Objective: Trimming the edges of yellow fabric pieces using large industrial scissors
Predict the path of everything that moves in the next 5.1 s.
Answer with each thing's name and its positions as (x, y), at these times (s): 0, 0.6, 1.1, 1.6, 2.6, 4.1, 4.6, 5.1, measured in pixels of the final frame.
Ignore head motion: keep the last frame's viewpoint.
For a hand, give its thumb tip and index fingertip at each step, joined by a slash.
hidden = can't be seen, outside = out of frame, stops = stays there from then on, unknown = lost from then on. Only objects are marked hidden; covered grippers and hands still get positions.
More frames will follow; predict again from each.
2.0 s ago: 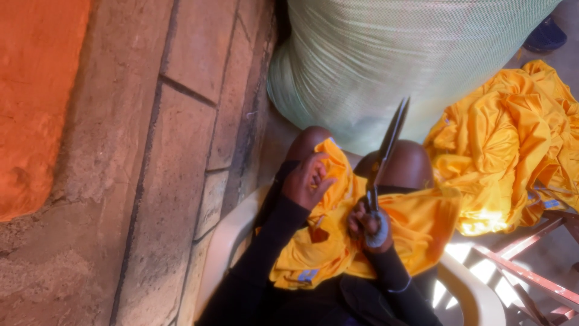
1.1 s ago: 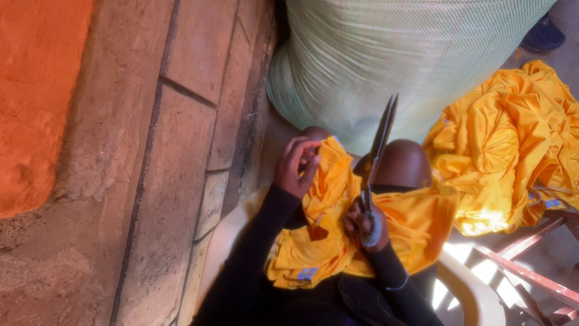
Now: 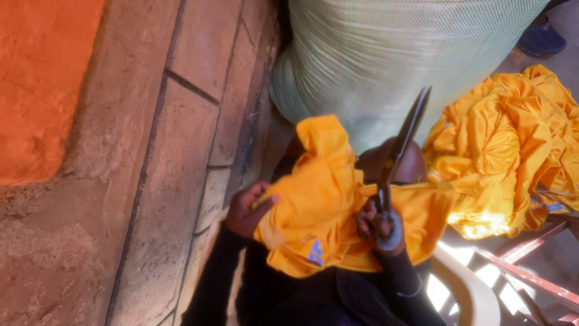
large metal scissors: (391, 169) (365, 161) (362, 158) (390, 172) (384, 177) (347, 230) (334, 216) (328, 209)
yellow garment with reflective stripes: (344, 213) (351, 202) (351, 199) (351, 196) (353, 196) stops
left hand: (278, 203)/(279, 197) (314, 205)/(316, 199) (307, 179)/(306, 178) (275, 195)/(264, 182) (301, 162)/(300, 156) (299, 155)/(301, 158) (307, 158)/(310, 161) (308, 159)/(312, 161)
right hand: (368, 212)/(373, 215) (333, 204)/(345, 205) (338, 203)/(347, 202) (353, 209)/(364, 212) (349, 219)/(360, 221) (392, 268)/(375, 280) (369, 247)/(346, 264) (350, 241)/(337, 256)

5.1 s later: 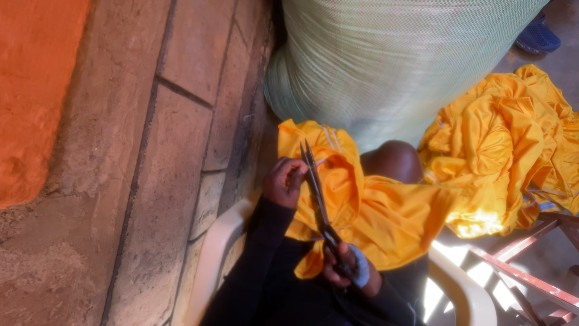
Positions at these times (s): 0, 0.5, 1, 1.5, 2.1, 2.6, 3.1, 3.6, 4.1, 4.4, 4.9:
large metal scissors: (323, 216) (323, 213) (334, 208) (336, 210) (357, 235) (342, 237) (327, 222) (336, 217) (343, 220) (345, 235) (344, 245)
left hand: (302, 167)/(305, 169) (303, 168)/(305, 169) (297, 170)/(291, 154) (303, 171)/(307, 167) (298, 168)/(302, 169) (293, 165)/(297, 167) (296, 167)/(300, 169) (281, 172)/(280, 156) (297, 178)/(296, 183) (286, 177)/(289, 178) (286, 175)/(288, 176)
right hand: (345, 247)/(332, 262) (344, 250)/(328, 259) (357, 246)/(342, 256) (360, 248)/(344, 257) (402, 277)/(381, 285) (381, 273)/(367, 286) (356, 252)/(340, 269) (366, 252)/(349, 266) (375, 257)/(358, 269) (386, 275)/(370, 284) (379, 275)/(371, 293)

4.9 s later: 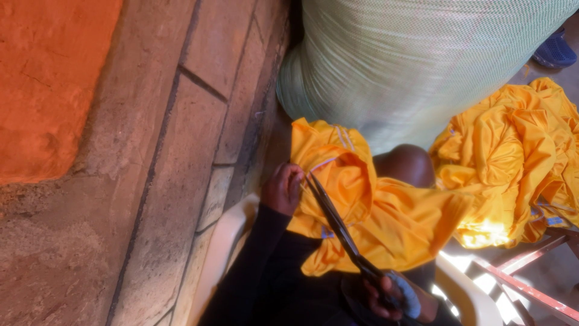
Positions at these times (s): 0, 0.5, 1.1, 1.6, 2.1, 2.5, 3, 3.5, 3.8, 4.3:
large metal scissors: (350, 247) (332, 231) (329, 228) (332, 230) (348, 228) (348, 234) (346, 243) (334, 232) (338, 236) (342, 243)
right hand: (385, 280)/(375, 297) (363, 262)/(352, 278) (354, 261)/(346, 273) (350, 260)/(353, 275) (378, 265)/(365, 276) (381, 273)/(369, 282) (381, 279)/(372, 293) (363, 261)/(355, 277) (371, 273)/(362, 284) (376, 274)/(370, 292)

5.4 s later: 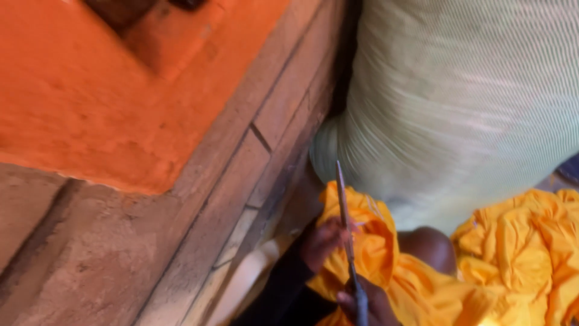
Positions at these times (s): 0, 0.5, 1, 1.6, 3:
large metal scissors: (350, 254) (338, 237) (326, 220) (350, 250) (361, 243)
yellow garment with reflective stripes: (385, 272) (385, 272) (385, 272) (385, 272) (381, 293)
right hand: (341, 297)/(354, 301) (330, 162)/(313, 128) (293, 125)/(284, 105) (368, 297)/(358, 272) (356, 271)/(362, 279)

